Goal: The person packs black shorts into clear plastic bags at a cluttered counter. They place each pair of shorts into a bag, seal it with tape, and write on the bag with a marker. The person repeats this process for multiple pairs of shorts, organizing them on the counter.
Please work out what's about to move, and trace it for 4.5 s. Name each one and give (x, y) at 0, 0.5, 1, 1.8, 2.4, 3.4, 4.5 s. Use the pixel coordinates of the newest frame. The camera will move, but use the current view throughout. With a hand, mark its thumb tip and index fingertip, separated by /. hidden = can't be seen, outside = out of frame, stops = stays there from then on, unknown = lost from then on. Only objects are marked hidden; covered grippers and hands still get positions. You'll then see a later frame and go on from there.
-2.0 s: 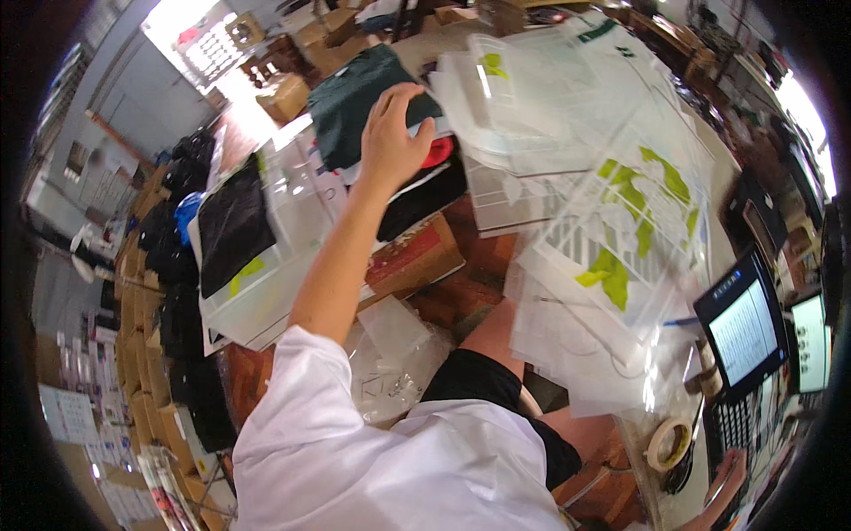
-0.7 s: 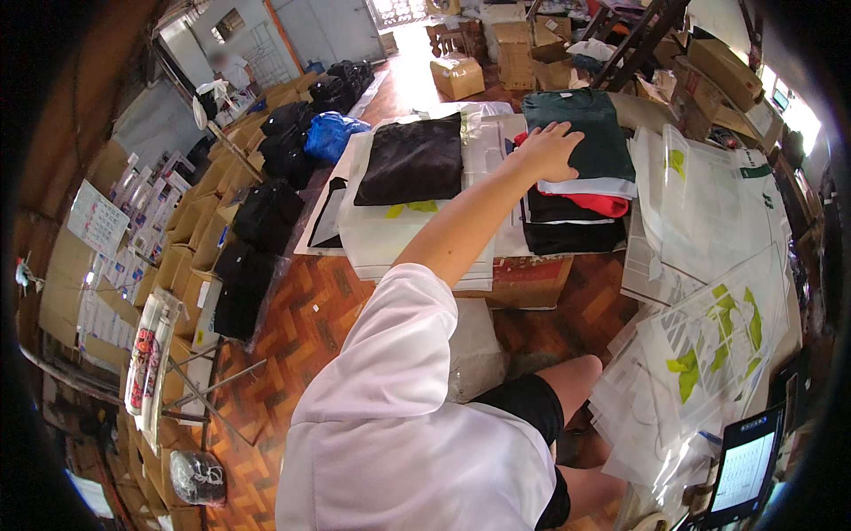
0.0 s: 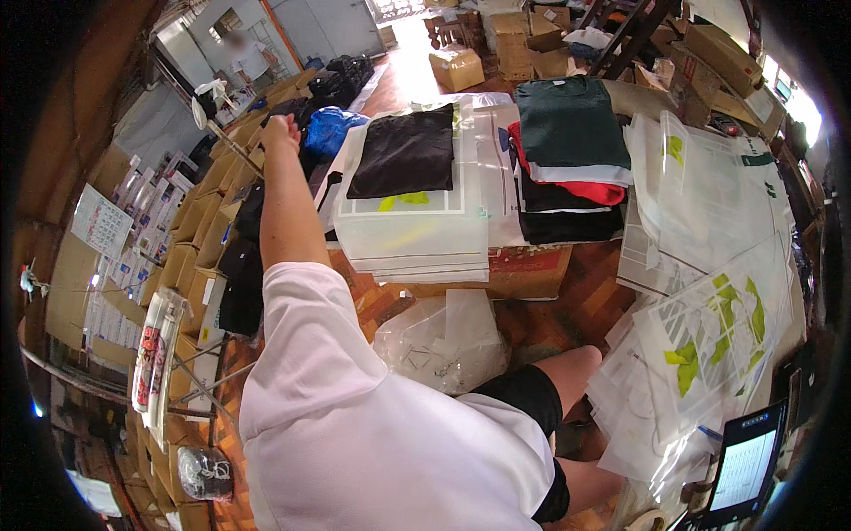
black folded garment with white tag: hidden hidden hidden (634, 136) (647, 141) hidden (694, 226)
small transfer sheets with lime leaf print: (672, 166) (672, 166) (672, 166) (665, 167) (694, 190) (652, 170) (652, 170)
left hand: (283, 118)/(287, 114) (496, 97)/(501, 80) (571, 166)/(585, 129) (645, 213)/(641, 205) (655, 183)/(651, 167) (609, 111)/(610, 109) (679, 258)/(686, 236)

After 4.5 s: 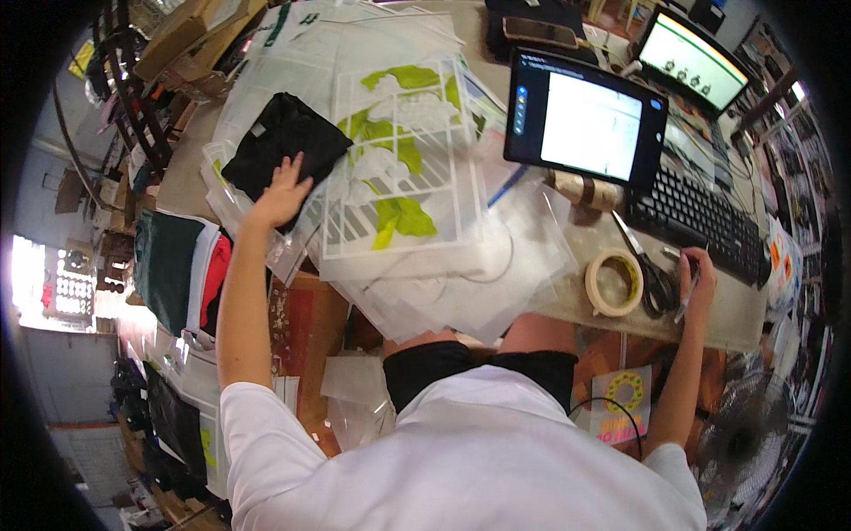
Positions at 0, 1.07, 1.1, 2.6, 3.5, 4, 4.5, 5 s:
black folded garment with white tag: (286, 149) (509, 258) stops
transfer sheet with white flowers, lime leaves and grid: (399, 159) (399, 159) (399, 159) (144, 426) (223, 434) stops
clear ballpoint pen: (687, 292) (690, 291) (689, 291) (690, 279) (677, 330) (627, 337) stops
left hand: (308, 179)/(295, 160) (449, 228)/(425, 200) (414, 219)/(389, 199) (147, 472)/(132, 466) (297, 303)/(290, 282) (487, 219)/(471, 185) (487, 195)/(486, 177) (477, 230)/(482, 221)
right hand: (687, 256)/(689, 254) (690, 257)/(691, 253) (688, 256)/(690, 252) (681, 245)/(684, 243) (675, 286)/(672, 274) (622, 312)/(621, 301) stops

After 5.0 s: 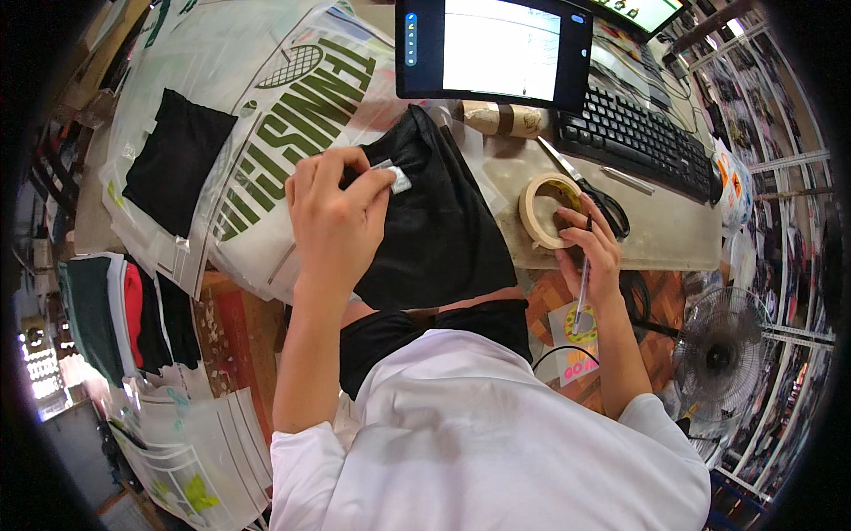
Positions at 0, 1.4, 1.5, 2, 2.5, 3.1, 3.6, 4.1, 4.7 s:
black folded garment with white tag: (425, 216) (384, 207) (384, 207) (384, 207) (384, 207) (398, 230) (390, 231) (385, 233) (384, 227)
roll of masking tape: (552, 210) (543, 201) (544, 184) (579, 187) (562, 211) (553, 208) stops
black-handled scissors: (590, 192) (590, 237) (593, 247) (543, 302) (609, 245) (611, 223) stops
clear ballpoint pen: (585, 272) (622, 294) (627, 312) (584, 383) (625, 313) (445, 240) (421, 223) (417, 228) (411, 244)
left hand: (378, 184)/(382, 172) (499, 217)/(498, 225) (499, 201)/(503, 209) (529, 204)/(539, 207) (530, 208)/(531, 203) (374, 157)/(359, 136) (368, 172)/(355, 150) (366, 168)/(359, 154) (363, 153)/(348, 142)
right hand: (564, 245)/(568, 235) (607, 274)/(623, 269) (598, 290)/(618, 286) (531, 358)/(560, 346) (615, 276)/(627, 285) (417, 210)/(423, 192) (397, 202)/(407, 189) (397, 209)/(391, 190) (396, 214)/(381, 183)

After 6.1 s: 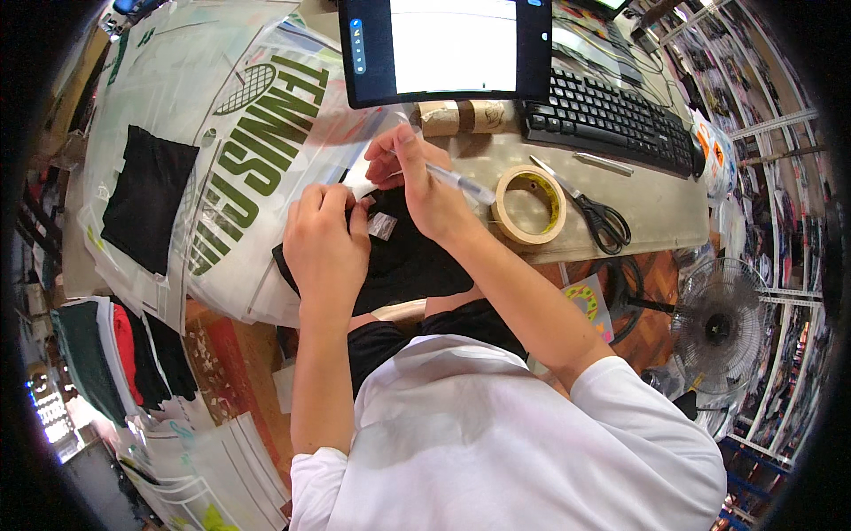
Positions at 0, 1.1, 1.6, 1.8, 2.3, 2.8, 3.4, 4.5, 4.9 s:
black folded garment with white tag: (396, 252) (387, 261) (384, 257) (387, 256) (389, 255) (390, 255) (389, 257) (375, 259) (372, 264)
clear ballpoint pen: (441, 177) (425, 164) (429, 169) (433, 171) (437, 172) (421, 176) (417, 172) (447, 154) (425, 171)
right hand: (399, 128)/(376, 163) (362, 175)/(389, 185) (366, 177)/(394, 184) (370, 178)/(398, 185) (374, 175)/(402, 186) (367, 174)/(393, 184) (369, 170)/(394, 182) (383, 139)/(393, 175) (363, 147)/(365, 160)

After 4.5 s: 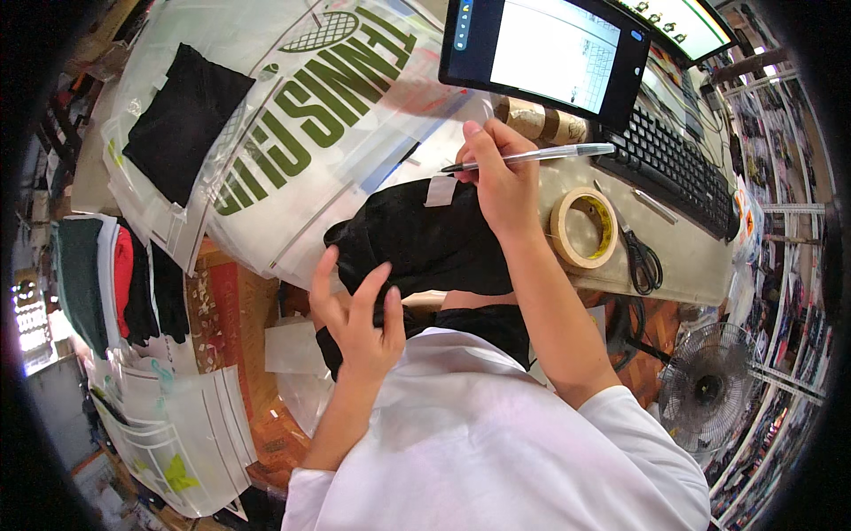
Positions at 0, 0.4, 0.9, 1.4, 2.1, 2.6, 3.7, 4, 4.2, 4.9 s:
black folded garment with white tag: (423, 242) (408, 242) (309, 401) hidden (134, 436) (130, 465) stops
black folded garment: (186, 122) (186, 122) (186, 122) (186, 122) (186, 122) (185, 106) (260, 111) (190, 95) (189, 89) (225, 100)
clear ballpoint pen: (529, 157) (503, 166) (483, 149) (515, 135) (490, 164) (437, 157) (479, 151) (495, 144) (496, 147) (422, 155)
green TENNIS CLUB transfer sheet: (312, 117) (312, 117) (312, 117) (312, 117) (312, 117) (312, 117) (312, 117) (247, 63) (237, 61) (205, 90)
left hand: (389, 288)/(375, 264) (428, 302)/(402, 270) (272, 449)/(235, 393) unknown
right hand: (469, 122)/(467, 161) (449, 123)/(442, 138) (427, 116)/(417, 136) (462, 108)/(452, 121) (433, 133)/(428, 136) (367, 127)/(368, 132) (427, 83)/(432, 77) (454, 65)/(447, 66) (457, 65)/(449, 65) (377, 117)/(399, 98)

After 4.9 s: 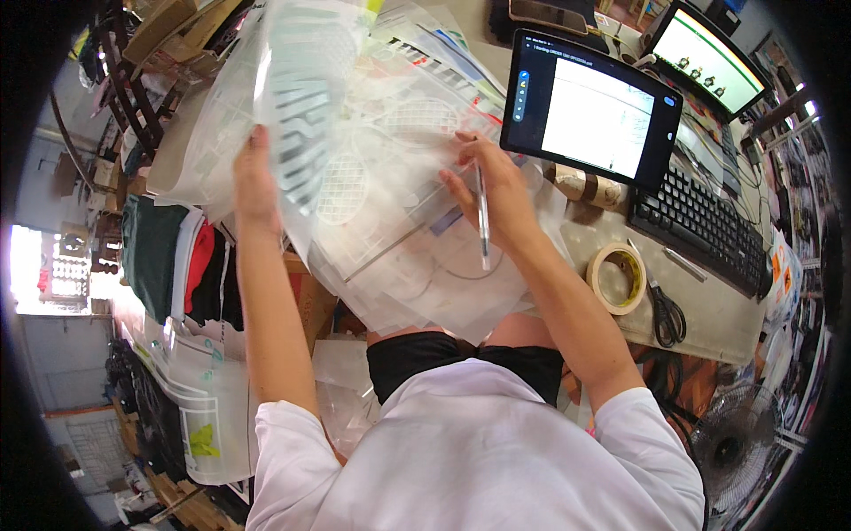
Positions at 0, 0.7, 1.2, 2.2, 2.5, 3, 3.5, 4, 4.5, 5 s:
black folded garment: (318, 136) (346, 150) hidden hidden (354, 149) (381, 167) stops
clear ballpoint pen: (481, 210) (506, 212) (449, 215) (470, 216) (488, 224) (489, 217) (471, 214) (475, 217) (489, 217) (500, 219)
green TENNIS CLUB transfer sheet: (303, 126) (420, 136) (251, 133) (292, 136) (428, 110) stops
large translucent floral transfer sheets: (229, 106) (229, 106) (229, 106) (229, 106) (229, 106) (229, 106) (284, 73) (237, 25) (220, 12) (262, 153)
left hand: (274, 129)/(299, 127) (425, 188)/(412, 149) (199, 160)/(211, 150) (257, 136)/(274, 131) (410, 187)/(413, 177) (407, 132)/(414, 115) (381, 57)/(370, 53) unknown
right hand: (448, 175)/(466, 161) (469, 165)/(480, 161) (437, 191)/(461, 171) (460, 169)/(470, 162) (463, 169)/(481, 165) (453, 173)/(476, 165) (437, 187)/(459, 174) (447, 168)/(469, 162) (461, 167)/(479, 164) (471, 162)/(485, 160)

